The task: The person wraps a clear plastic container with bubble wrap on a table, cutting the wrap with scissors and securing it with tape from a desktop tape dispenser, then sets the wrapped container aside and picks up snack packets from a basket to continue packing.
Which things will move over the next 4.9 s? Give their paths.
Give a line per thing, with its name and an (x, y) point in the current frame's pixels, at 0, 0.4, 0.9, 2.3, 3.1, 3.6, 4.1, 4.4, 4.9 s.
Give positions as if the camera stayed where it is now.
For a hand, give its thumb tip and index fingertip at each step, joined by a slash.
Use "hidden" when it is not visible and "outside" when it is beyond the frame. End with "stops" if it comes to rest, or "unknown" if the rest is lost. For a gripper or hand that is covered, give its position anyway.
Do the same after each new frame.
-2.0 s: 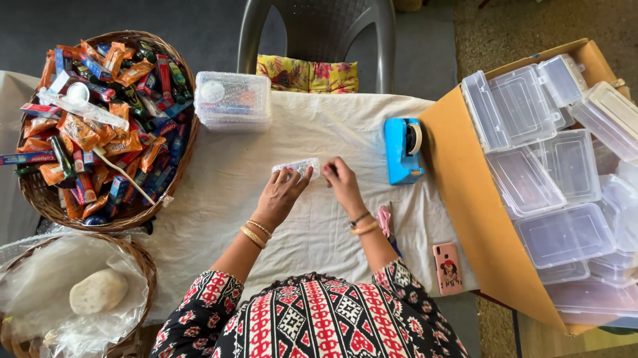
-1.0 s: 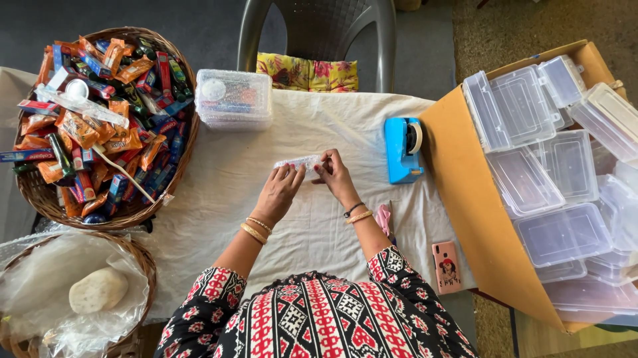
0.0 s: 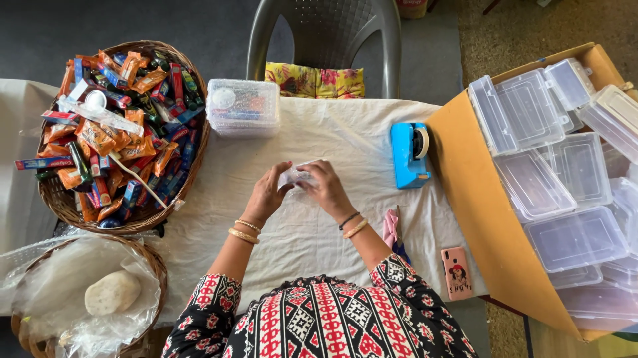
left hand: (293, 185)/(288, 165) (292, 182)/(291, 167) (287, 180)/(286, 178) (274, 194)/(291, 178) (273, 198)/(289, 181) (280, 200)/(292, 185) (282, 201)/(292, 188) (282, 201)/(290, 190) (282, 198)/(291, 183)
right hand: (300, 180)/(302, 169) (296, 177)/(295, 173) (297, 187)/(297, 178) (421, 171)/(422, 169) (417, 178)/(429, 174) (419, 184)/(420, 185) (298, 182)/(301, 182) (294, 182)/(299, 180) (294, 184)/(302, 174)

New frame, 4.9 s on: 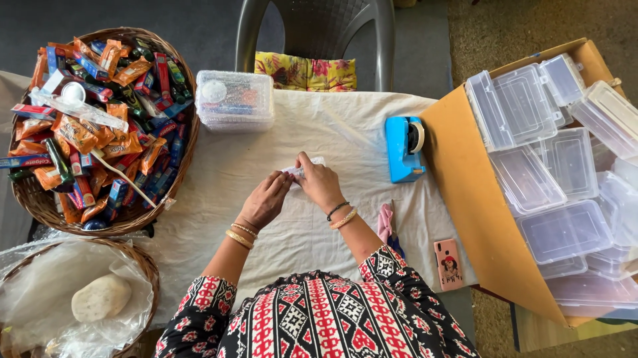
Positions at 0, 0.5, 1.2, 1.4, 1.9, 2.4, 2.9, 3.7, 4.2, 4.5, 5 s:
left hand: (282, 189)/(291, 174) (286, 190)/(289, 176) (280, 176)/(270, 166) (283, 191)/(272, 171) (299, 181)/(296, 157) (301, 165)/(298, 159) (309, 170)/(301, 154) (308, 171)/(301, 155) (307, 169)/(295, 152) (292, 174)/(280, 171) (295, 175)/(293, 175)
right hand: (293, 175)/(301, 164) (293, 174)/(300, 161) (319, 197)/(322, 194) (321, 182)/(328, 157) (316, 183)/(315, 158) (315, 168)/(316, 160) (333, 160)/(329, 153) (323, 167)/(329, 162) (315, 169)/(314, 167) stops

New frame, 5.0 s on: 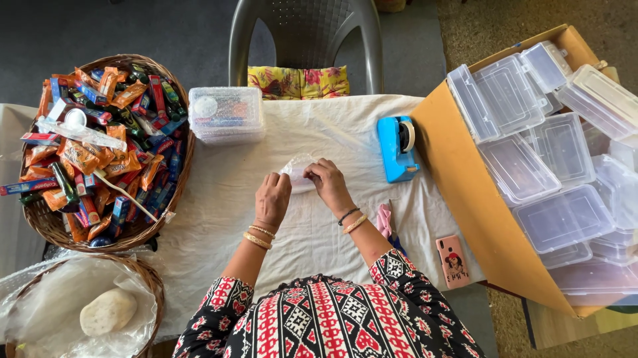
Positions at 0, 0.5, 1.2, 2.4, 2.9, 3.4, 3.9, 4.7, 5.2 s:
left hand: (289, 183)/(287, 183) (289, 186)/(291, 181) (292, 189)/(290, 176) (282, 177)/(279, 169) (284, 174)/(278, 171) (287, 179)/(284, 174) (292, 173)/(289, 163) (286, 182)/(289, 178) (296, 184)/(293, 174)
right hand: (310, 176)/(306, 174) (306, 177)/(299, 175) (311, 173)/(312, 154) (291, 176)/(291, 172) (291, 177)/(292, 169) (294, 173)/(298, 166) (312, 164)/(313, 148) (315, 176)/(310, 174) (307, 180)/(305, 170)

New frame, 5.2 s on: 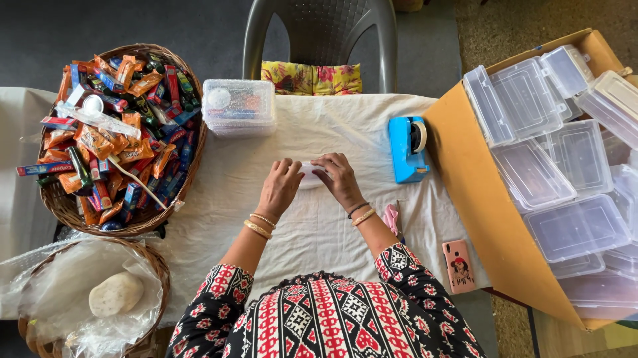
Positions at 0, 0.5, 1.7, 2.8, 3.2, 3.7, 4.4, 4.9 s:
left hand: (303, 176)/(300, 166) (299, 176)/(302, 172) (294, 189)/(301, 175) (295, 185)/(315, 167) (294, 186)/(313, 169) (294, 185)/(313, 168) (299, 188)/(316, 169) (299, 189)/(312, 173)
right hand: (314, 172)/(313, 162) (315, 170)/(315, 166) (321, 184)/(316, 174) (415, 157)/(417, 154) (417, 156)/(418, 157) (414, 172)/(418, 173) (331, 173)/(332, 174) (314, 169)/(320, 171)

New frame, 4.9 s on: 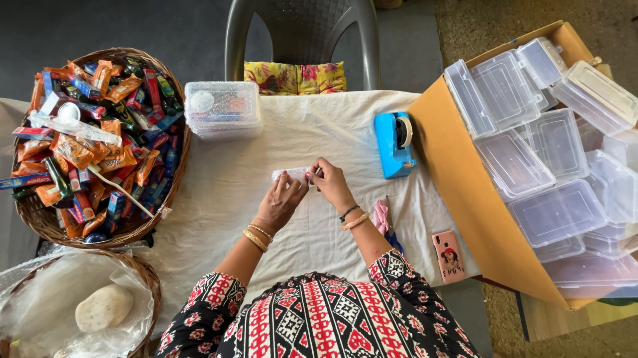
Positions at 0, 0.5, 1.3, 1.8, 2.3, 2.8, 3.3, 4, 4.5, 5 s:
left hand: (293, 192)/(305, 176) (292, 193)/(304, 173) (295, 192)/(303, 175) (290, 193)/(305, 173) (291, 195)/(305, 175) (290, 193)/(295, 175) (284, 189)/(290, 173) (280, 187)/(281, 173) (278, 187)/(279, 175) (274, 190)/(283, 177)
right hand: (306, 172)/(313, 173) (317, 175)/(319, 175) (308, 175)/(319, 167) (310, 175)/(319, 167) (312, 180)/(314, 170) (305, 174)/(306, 167) (302, 181)/(299, 172) (402, 151)/(404, 151) (402, 157)/(402, 156) (396, 172)/(398, 175)

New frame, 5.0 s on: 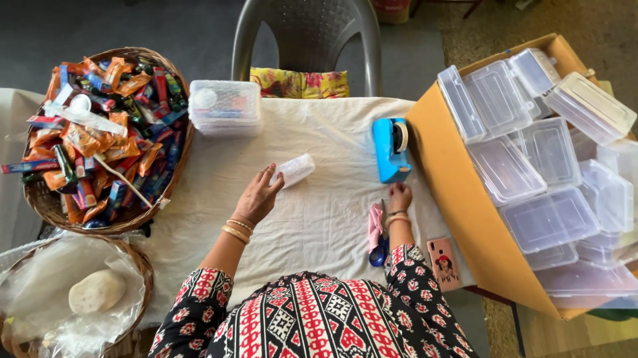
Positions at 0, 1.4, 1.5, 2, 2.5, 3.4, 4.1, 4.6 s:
bubble-wrapped clear plastic container: (293, 171) (292, 170) (292, 171) (291, 172) (292, 173) (325, 178) (307, 121) (308, 121)
left hand: (271, 187)/(281, 175) (277, 189)/(280, 173) (279, 188)/(279, 174) (280, 190)/(280, 175) (283, 192)/(284, 174) (291, 222)/(287, 202) (272, 230)/(269, 208) (273, 229)/(270, 208)
right hand: (395, 180)/(397, 183) (285, 173)/(292, 164) (286, 175)/(291, 163) (289, 176)/(289, 163) (290, 177)/(291, 159) (341, 187)/(346, 178) (328, 121)/(328, 117) (330, 122)/(330, 118)

